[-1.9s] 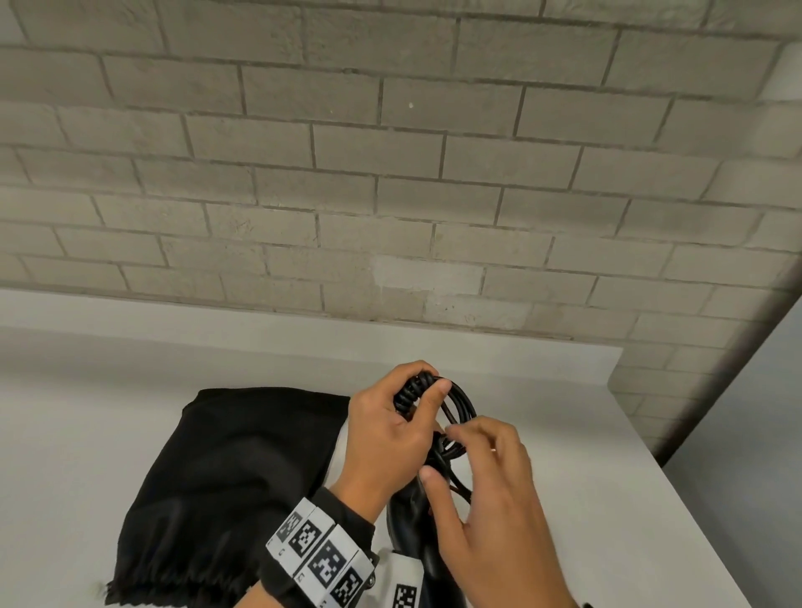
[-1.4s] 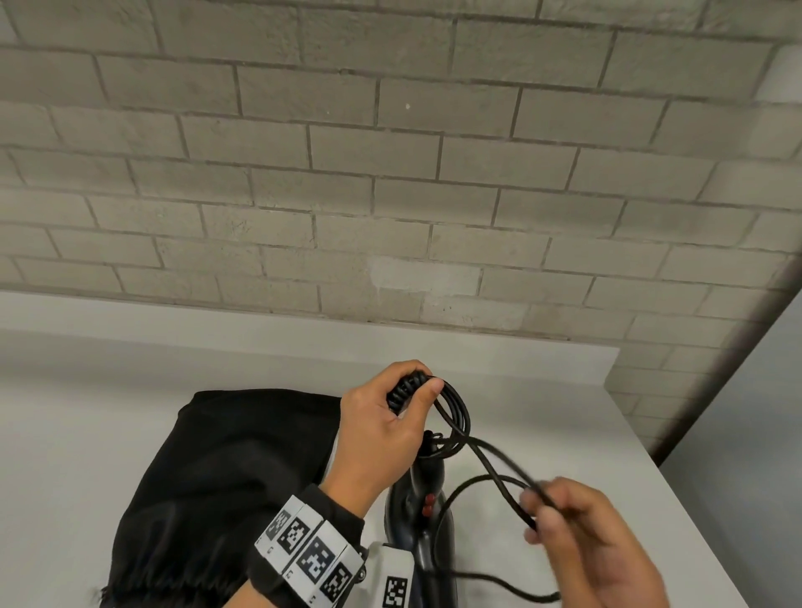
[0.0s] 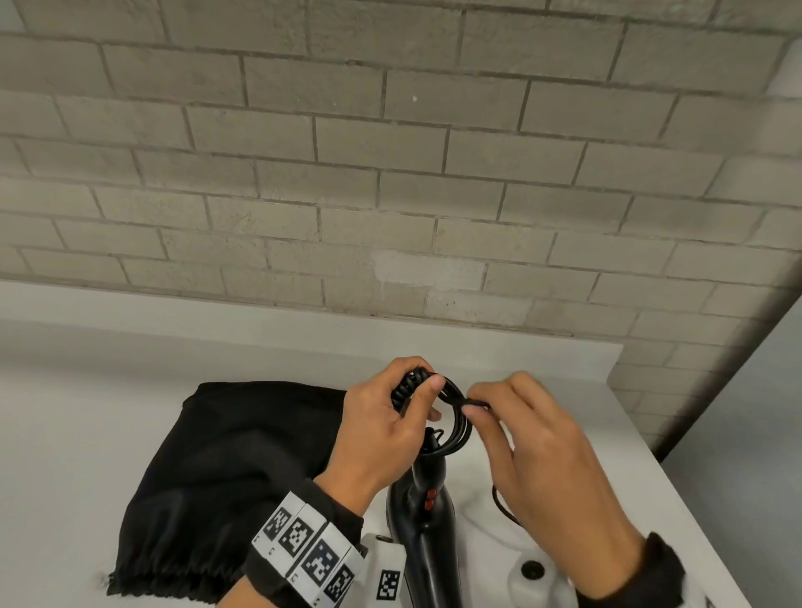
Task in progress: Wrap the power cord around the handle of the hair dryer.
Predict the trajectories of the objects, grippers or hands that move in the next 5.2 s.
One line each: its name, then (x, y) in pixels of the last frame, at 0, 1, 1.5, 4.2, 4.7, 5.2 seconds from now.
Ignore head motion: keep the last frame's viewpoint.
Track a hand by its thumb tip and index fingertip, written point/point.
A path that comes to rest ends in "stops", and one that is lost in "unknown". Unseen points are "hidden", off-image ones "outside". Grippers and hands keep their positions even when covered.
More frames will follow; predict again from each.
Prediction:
black coiled power cord: (444, 409) (445, 426) (444, 415) hidden hidden hidden
left hand: (438, 379)/(436, 378) (448, 400)/(443, 389) (451, 390)/(443, 372) unknown
right hand: (467, 408)/(463, 402) (465, 400)/(443, 398) (440, 426)/(436, 411) unknown

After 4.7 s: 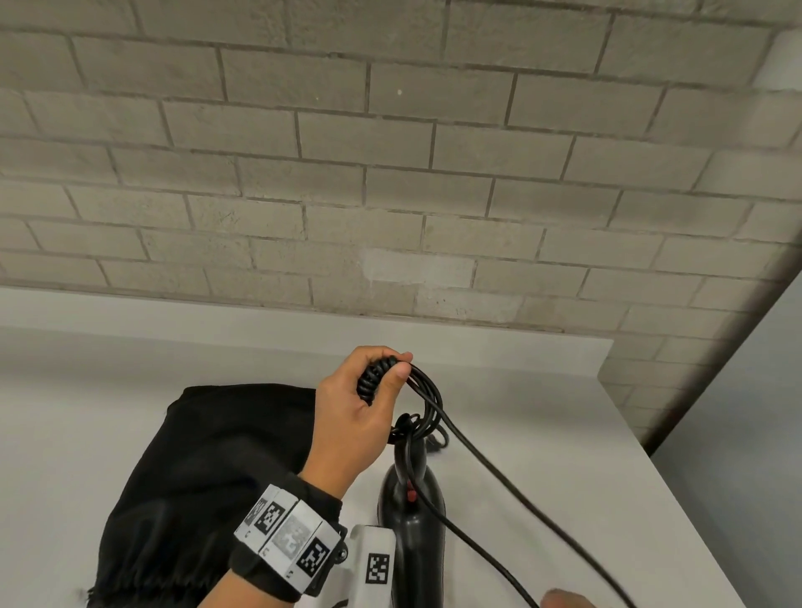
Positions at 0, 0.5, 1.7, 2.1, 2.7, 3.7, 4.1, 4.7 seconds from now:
black coiled power cord: hidden hidden (413, 404) (427, 410) (428, 420) (429, 426) (429, 415) (434, 405)

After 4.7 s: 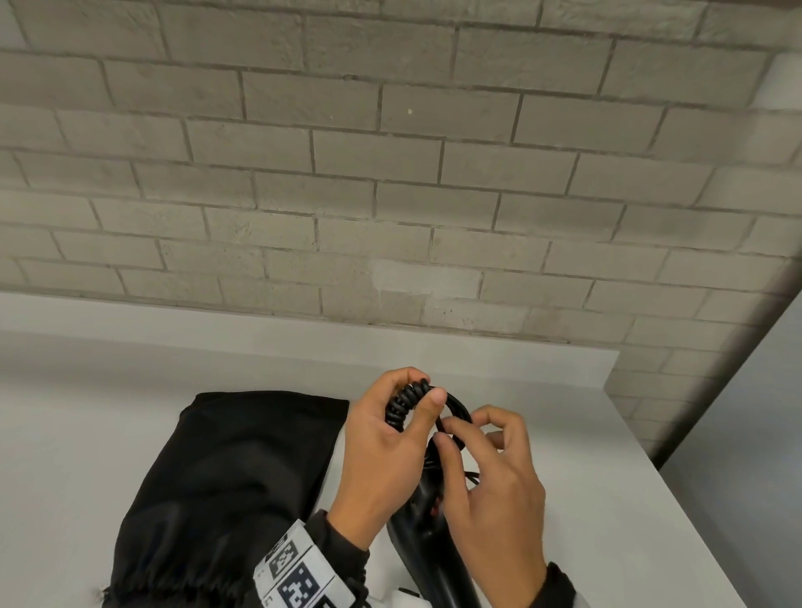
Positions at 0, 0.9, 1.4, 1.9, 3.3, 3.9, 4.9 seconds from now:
black hair dryer: (424, 539) (426, 543) (426, 548) (428, 543) (424, 535) (424, 538) (402, 542)
black coiled power cord: (444, 411) (442, 411) (455, 424) (457, 422) (439, 416) (428, 410) (451, 428)
left hand: (439, 396)/(433, 384) (435, 394)/(431, 384) (446, 402)/(442, 388) (443, 393)/(441, 384) (421, 381)/(422, 378) (410, 378)/(411, 373) (439, 392)/(435, 386)
right hand: (440, 437)/(435, 425) (443, 444)/(439, 435) (465, 441)/(471, 457) (440, 487)/(441, 476) (555, 521)/(544, 546) (654, 517)/(598, 484) (397, 482)/(390, 494)

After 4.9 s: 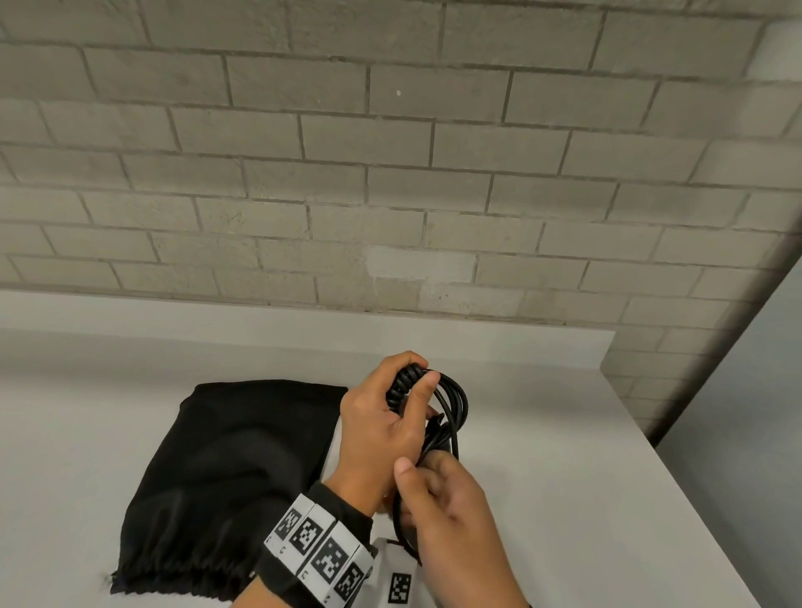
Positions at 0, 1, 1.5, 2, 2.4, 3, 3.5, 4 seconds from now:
black hair dryer: (399, 516) (426, 512) (415, 516) (404, 519) (404, 524) (404, 515) stops
black coiled power cord: (445, 406) (423, 396) (416, 404) (419, 406) (426, 408) (429, 413) (429, 407) (433, 403)
left hand: (432, 372)/(429, 366) (401, 363)/(402, 358) (402, 373)/(402, 367) (406, 380)/(405, 369) (451, 414)/(431, 374) (436, 388)/(425, 381) (423, 380)/(423, 373) (433, 384)/(434, 375)
right hand: (393, 460)/(387, 471) (615, 572)/outside (593, 481)/(610, 490) (455, 429)/(451, 440) (437, 352)/(434, 364) (432, 362)/(428, 375) (412, 433)/(420, 431) (420, 428)/(441, 415)

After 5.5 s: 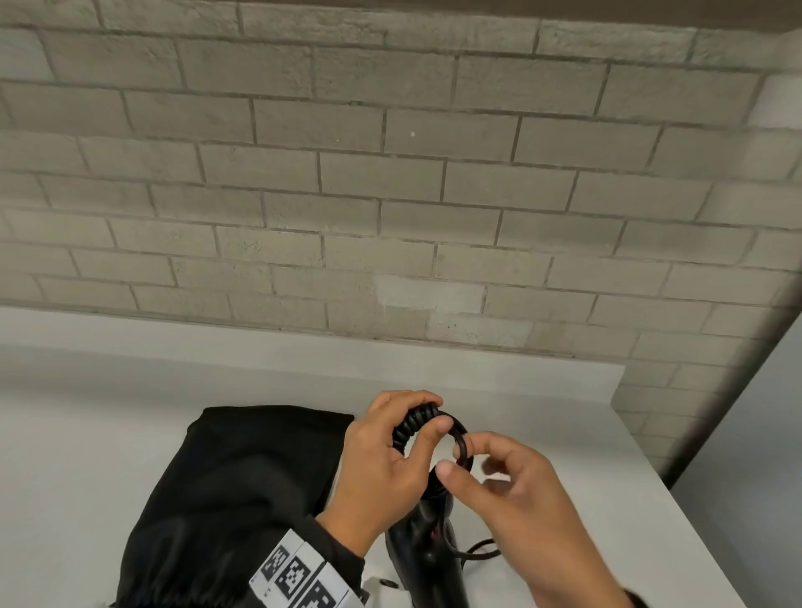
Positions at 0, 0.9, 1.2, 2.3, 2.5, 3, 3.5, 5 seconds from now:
black coiled power cord: (446, 431) (446, 426) (451, 433) (452, 435) (456, 437) (425, 423) (451, 433) (446, 444)
left hand: (444, 420)/(441, 401) (436, 406)/(433, 392) (443, 410)/(439, 398) (439, 409)/(438, 402) (444, 412)/(442, 406) (405, 391)/(404, 386) (443, 406)/(438, 398) (439, 407)/(433, 401)
right hand: (438, 456)/(444, 450) (429, 495)/(437, 489) (425, 499)/(453, 499) (432, 535)/(437, 475) (458, 505)/(453, 485) (609, 482)/(598, 466) (427, 476)/(436, 500) (562, 522)/(518, 560)

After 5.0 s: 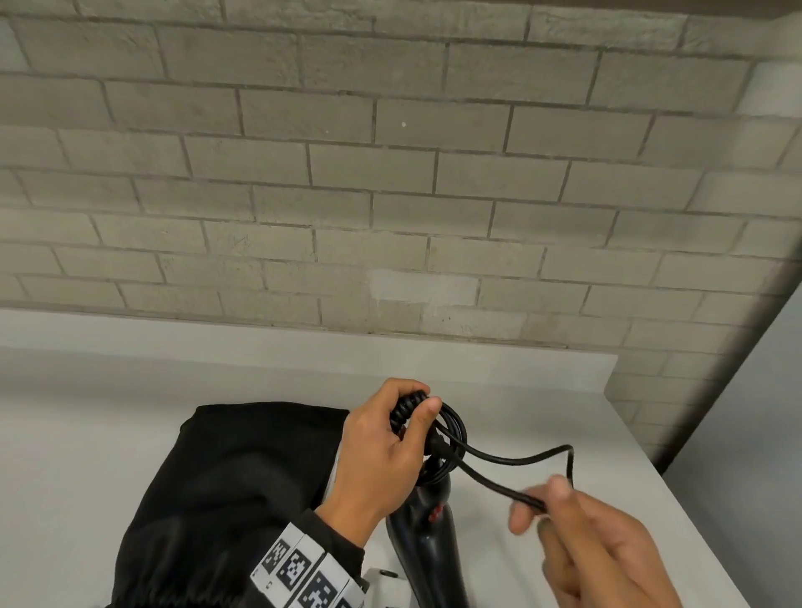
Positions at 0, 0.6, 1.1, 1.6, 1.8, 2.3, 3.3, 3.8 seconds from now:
black hair dryer: (424, 543) (424, 542) (428, 537) (425, 526) (424, 528) (426, 532) (423, 513) (431, 524)
black coiled power cord: (442, 436) (438, 439) (445, 434) (436, 432) (436, 432) (439, 437) (438, 409) (436, 412)
left hand: (435, 400)/(429, 394) (426, 404)/(426, 399) (435, 401)/(433, 396) (384, 388)/(434, 393) (439, 412)/(438, 400) (443, 411)/(436, 380) (438, 393)/(439, 389) (445, 405)/(442, 389)
right hand: (561, 512)/(516, 550) (573, 564)/(624, 603) (466, 472)/(463, 458) (448, 378)/(445, 386) (442, 372)/(436, 379) (453, 403)/(429, 409) (425, 434)/(430, 420) (435, 420)/(433, 453)

